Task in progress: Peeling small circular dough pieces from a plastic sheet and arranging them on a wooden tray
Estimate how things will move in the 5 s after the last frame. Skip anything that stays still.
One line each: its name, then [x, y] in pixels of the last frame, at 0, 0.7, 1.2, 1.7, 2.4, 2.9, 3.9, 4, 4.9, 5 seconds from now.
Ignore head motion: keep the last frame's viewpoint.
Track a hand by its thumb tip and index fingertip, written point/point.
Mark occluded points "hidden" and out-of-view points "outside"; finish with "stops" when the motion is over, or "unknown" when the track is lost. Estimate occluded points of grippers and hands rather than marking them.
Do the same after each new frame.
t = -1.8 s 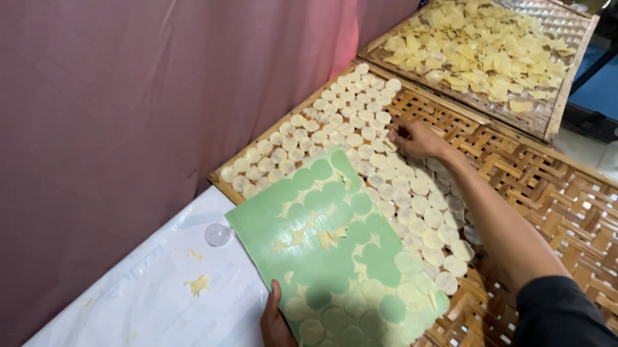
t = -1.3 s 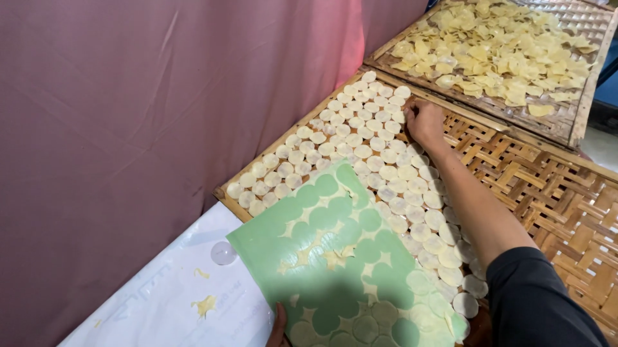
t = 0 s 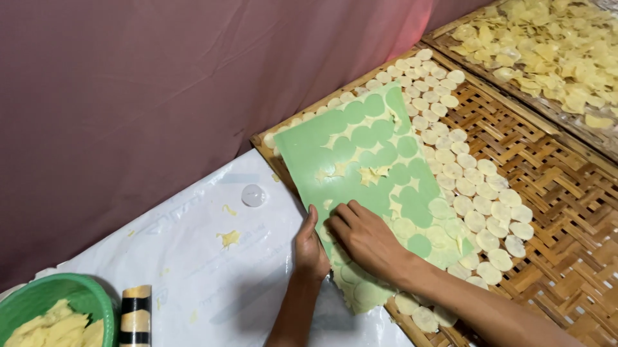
green plastic sheet: [367, 188] [360, 194] [372, 201] [371, 200] [373, 198] [375, 195] [364, 190] [365, 191] stops
round dough piece: [333, 229] [384, 168] [329, 196] [340, 181] [457, 105] [466, 90] stops
round dough piece: hidden hidden hidden hidden hidden hidden [395, 233] [394, 233] [449, 136] [452, 124]
left hand: [301, 210]/[318, 201] [308, 208]/[331, 198] [322, 213]/[334, 203] [331, 218]/[335, 206] [322, 224]/[330, 202] [316, 216]/[331, 206] [301, 207]/[310, 196] [303, 206]/[308, 195] [304, 209]/[324, 196] [305, 210]/[326, 199]
right hand: [333, 224]/[337, 229] [391, 169]/[385, 162] [337, 194]/[335, 193] [351, 179]/[348, 176] [465, 102]/[467, 104] [471, 92]/[478, 86] [391, 239]/[394, 233] [390, 239]/[393, 234] [449, 134]/[446, 136] [456, 121]/[454, 122]

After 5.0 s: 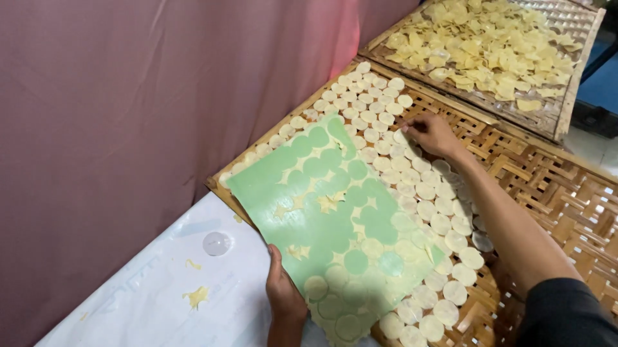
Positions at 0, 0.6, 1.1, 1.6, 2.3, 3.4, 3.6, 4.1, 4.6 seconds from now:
round dough piece: [401, 136] [420, 90] [409, 91] stops
round dough piece: hidden hidden hidden [378, 246] [392, 159] [394, 131] stops
left hand: [271, 250]/[292, 232] [274, 252]/[296, 237] [270, 245]/[293, 228] [269, 250]/[287, 229] [268, 248]/[286, 228] [268, 244]/[273, 228] [265, 247]/[279, 228] stops
right hand: [405, 131]/[403, 131] [421, 87]/[426, 85] [381, 179]/[380, 174] [376, 249]/[378, 242] [400, 153]/[398, 153] [347, 265]/[338, 259] [340, 274]/[331, 269] [334, 271]/[337, 269] [330, 278]/[336, 272]

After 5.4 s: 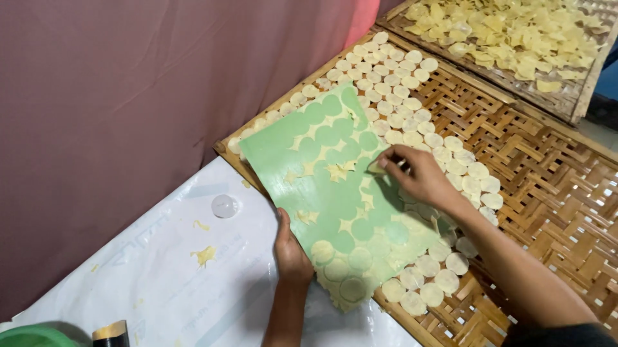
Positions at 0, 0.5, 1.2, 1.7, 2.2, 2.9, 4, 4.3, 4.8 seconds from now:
round dough piece: [377, 167] [418, 97] stops
round dough piece: [323, 252] [322, 252] [321, 255] [323, 253] [397, 138] [432, 85] stops
round dough piece: hidden hidden hidden hidden hidden hidden [411, 191] [412, 189] [418, 176]
right hand: [380, 165]/[380, 162] [420, 95]/[422, 92] [343, 219]/[337, 218] [323, 255]/[325, 253] [402, 138]/[402, 136] [437, 82]/[441, 79] [411, 189]/[415, 186] [408, 189]/[414, 184] [419, 174]/[416, 173]

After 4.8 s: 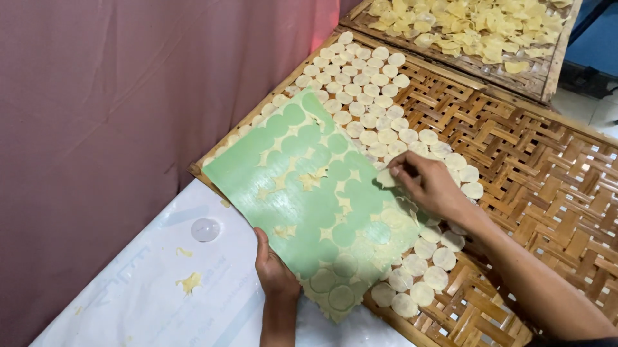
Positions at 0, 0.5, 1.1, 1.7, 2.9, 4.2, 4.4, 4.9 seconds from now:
round dough piece: [386, 177] [414, 78] [406, 73] stops
round dough piece: hidden hidden hidden [394, 214] [388, 155] [402, 102] stops
right hand: [394, 171]/[392, 170] [415, 80]/[416, 80] [421, 75]/[425, 64] [395, 216]/[395, 211] [396, 147]/[395, 149] [414, 217]/[412, 210] [405, 214]/[414, 209] [411, 210]/[411, 200]

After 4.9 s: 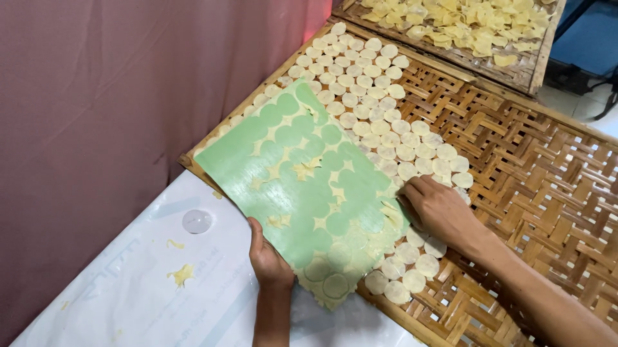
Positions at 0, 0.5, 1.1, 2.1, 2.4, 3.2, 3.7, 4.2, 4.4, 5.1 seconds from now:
green plastic sheet: [302, 190] [306, 192] stops
round dough piece: [402, 201] [392, 191] [288, 221] [337, 147] [388, 94] [400, 82] stops
round dough piece: hidden hidden hidden hidden hidden hidden [350, 234] [346, 235] [347, 241] [388, 119]
left hand: [250, 223]/[269, 203] [251, 223]/[270, 204] [276, 223]/[273, 209] [281, 225]/[276, 209] [281, 225]/[280, 208] [266, 217]/[267, 206] stops
right hand: [403, 199]/[403, 191] [400, 189]/[387, 184] [289, 210]/[294, 218] [347, 140]/[342, 146] [392, 99]/[394, 101] [384, 137]/[383, 128] [355, 239]/[355, 235] [351, 235]/[355, 231] [352, 241]/[355, 238] [392, 132]/[394, 125]

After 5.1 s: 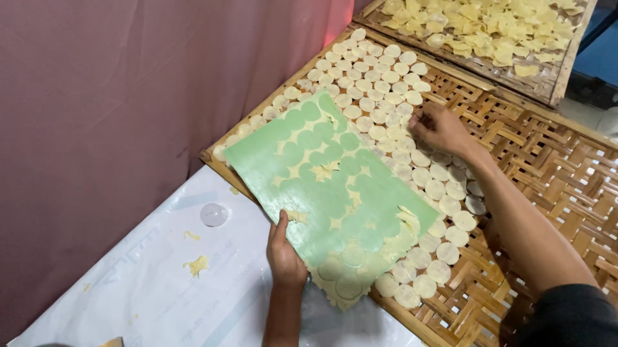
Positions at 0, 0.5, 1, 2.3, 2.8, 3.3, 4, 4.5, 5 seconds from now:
round dough piece: [408, 123] [422, 113] stops
round dough piece: hidden hidden [354, 252] [366, 245] [370, 220] [420, 146] [427, 125] stops
right hand: [411, 137]/[413, 130] [428, 107]/[429, 107] [369, 243]/[365, 239] [365, 236]/[363, 231] [372, 215]/[369, 210] [418, 141]/[418, 143] [429, 121]/[429, 115] [333, 271]/[334, 267] [332, 272]/[334, 266]

